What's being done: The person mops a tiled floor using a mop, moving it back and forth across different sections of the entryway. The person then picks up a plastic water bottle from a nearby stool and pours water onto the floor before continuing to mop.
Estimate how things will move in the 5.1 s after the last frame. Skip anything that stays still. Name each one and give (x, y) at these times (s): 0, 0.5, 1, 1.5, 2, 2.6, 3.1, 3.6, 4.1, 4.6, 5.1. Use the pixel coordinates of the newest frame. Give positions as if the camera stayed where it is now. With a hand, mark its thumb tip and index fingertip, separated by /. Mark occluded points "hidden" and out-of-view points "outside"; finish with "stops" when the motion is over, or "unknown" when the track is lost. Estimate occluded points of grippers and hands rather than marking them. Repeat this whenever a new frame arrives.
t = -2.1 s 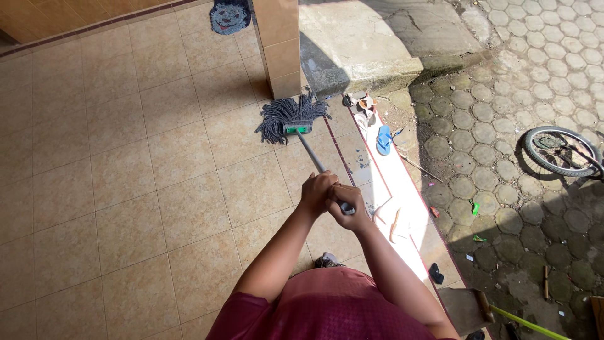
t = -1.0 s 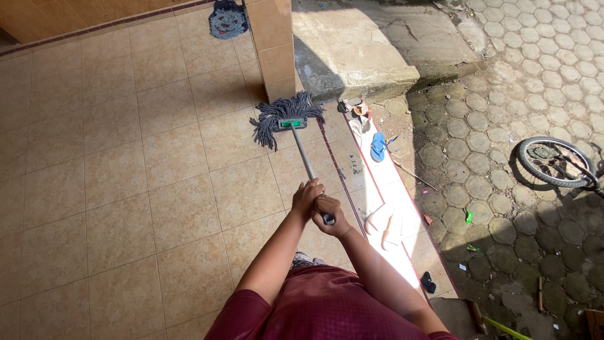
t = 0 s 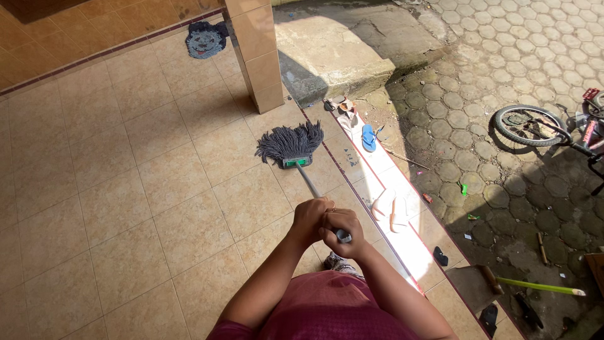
gray string mop: (297, 163) (281, 175) (290, 193) (339, 273) (381, 338) (378, 287) (366, 302) outside (205, 278) (185, 227) (190, 202)
left hand: (333, 218)/(326, 215) (311, 242)/(310, 242) (308, 261)/(309, 260) (360, 339)/(360, 332) outside outside outside outside (278, 336)/(272, 334) (244, 293)/(242, 287) (251, 256)/(248, 250)
right hand: (323, 231)/(332, 233) (294, 267)/(301, 271) (291, 291)/(298, 295) outside outside outside outside outside outside outside (223, 287)/(229, 287)

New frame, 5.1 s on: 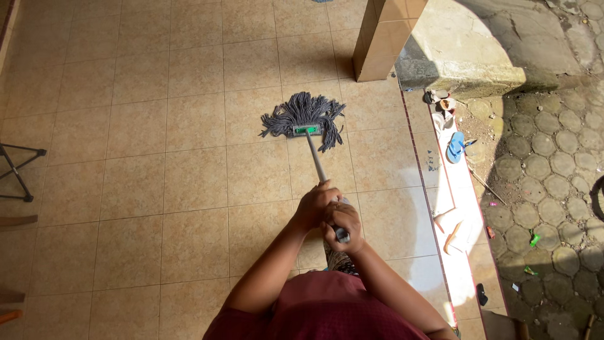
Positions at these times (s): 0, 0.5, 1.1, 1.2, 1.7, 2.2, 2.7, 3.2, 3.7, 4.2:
gray string mop: (307, 131) (335, 59) outside outside outside outside outside outside outside outside
left hand: (338, 204)/(336, 198) (362, 117)/(358, 115) (372, 78)/(370, 64) (376, 66)/(375, 55) outside outside outside outside outside outside
right hand: (324, 221)/(330, 224) (363, 116)/(371, 118) (379, 63)/(386, 63) (381, 51)/(389, 51) outside outside outside outside outside outside

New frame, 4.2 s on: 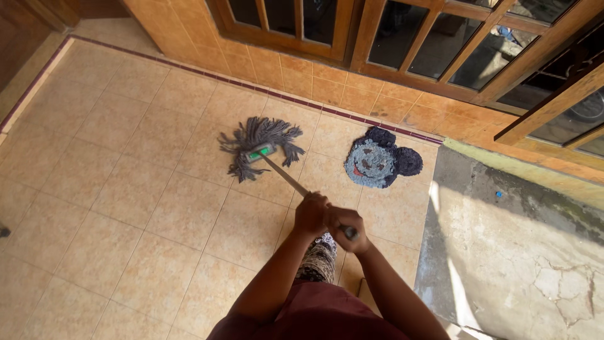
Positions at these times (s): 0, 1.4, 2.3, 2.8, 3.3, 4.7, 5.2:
gray string mop: (261, 154) (283, 82) (309, 64) (251, 44) (192, 13) outside outside
left hand: (331, 203)/(325, 207) (370, 114)/(358, 107) (369, 92)/(361, 89) (317, 76)/(310, 74) (262, 39)/(254, 39) (218, 29)/(215, 30) (170, 11)/(171, 13)
right hand: (337, 227)/(341, 231) (380, 103)/(391, 99) (386, 75)/(393, 73) (322, 54)/(327, 48) (257, 18)/(262, 13) (209, 5)/outside outside

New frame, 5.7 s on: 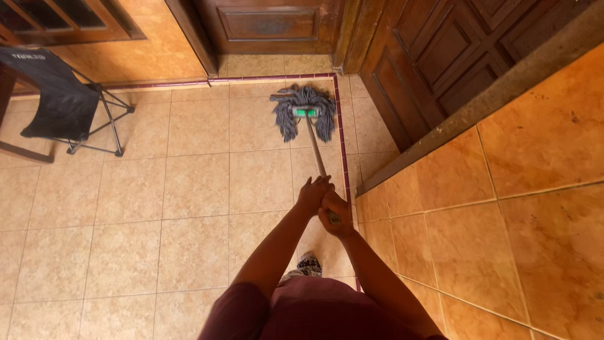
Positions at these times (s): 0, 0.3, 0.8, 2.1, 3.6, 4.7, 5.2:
gray string mop: (307, 114) (297, 106) (287, 87) (228, 63) (190, 74) (204, 124) (209, 162)
left hand: (330, 203)/(331, 192) (336, 190)/(337, 178) (323, 170)/(322, 164) (266, 137)/(261, 116) (196, 160)/(192, 168) (211, 206)/(202, 217) (224, 218)/(219, 231)
right hand: (322, 208)/(329, 210) (327, 196)/(335, 197) (310, 176)/(314, 174) (247, 137)/(253, 137) (212, 152)/(217, 148) (225, 182)/(230, 181) (219, 204)/(222, 200)

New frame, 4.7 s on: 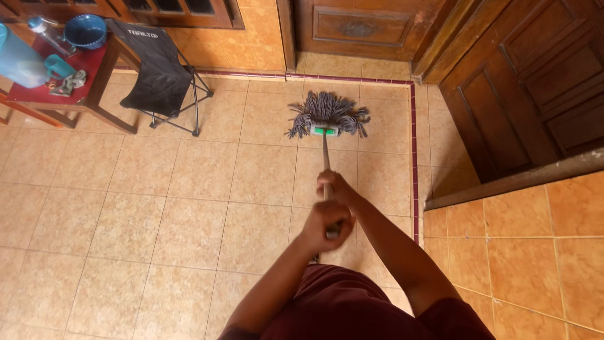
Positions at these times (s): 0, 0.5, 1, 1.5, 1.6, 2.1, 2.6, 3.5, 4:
gray string mop: (325, 132) (333, 172) (336, 177) (337, 213) (331, 202) (307, 245) (307, 288) (317, 298) (360, 338)
left hand: (350, 220)/(340, 230) (353, 232)/(346, 245) (364, 277)/(363, 277) (378, 322)/(370, 328) (353, 299)/(351, 302) outside outside outside outside
right hand: (320, 190)/(325, 190) (327, 214)/(327, 210) (336, 258)/(339, 250) (336, 279)/(344, 278) (327, 267)/(332, 265) (305, 305)/(314, 305) (302, 339)/(312, 333) outside outside

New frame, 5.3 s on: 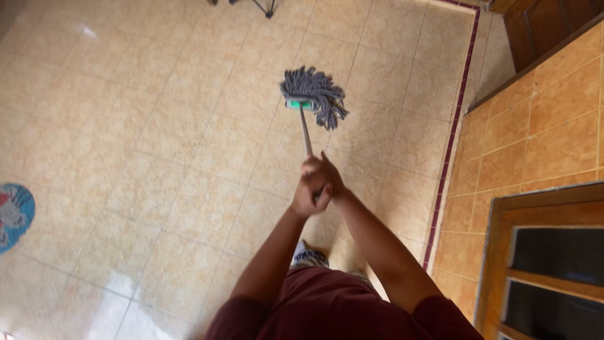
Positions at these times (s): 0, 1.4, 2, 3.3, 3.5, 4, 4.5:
gray string mop: (301, 106) outside outside outside outside outside outside
left hand: (327, 187)/(322, 193) (320, 51)/(316, 55) outside (341, 15)/(342, 10) (340, 20)/(342, 16) (339, 6)/(340, 7) (341, 8)/(340, 6)
right hand: (305, 178)/(304, 173) (301, 71)/(304, 71) (345, 24)/(351, 18) outside outside outside outside

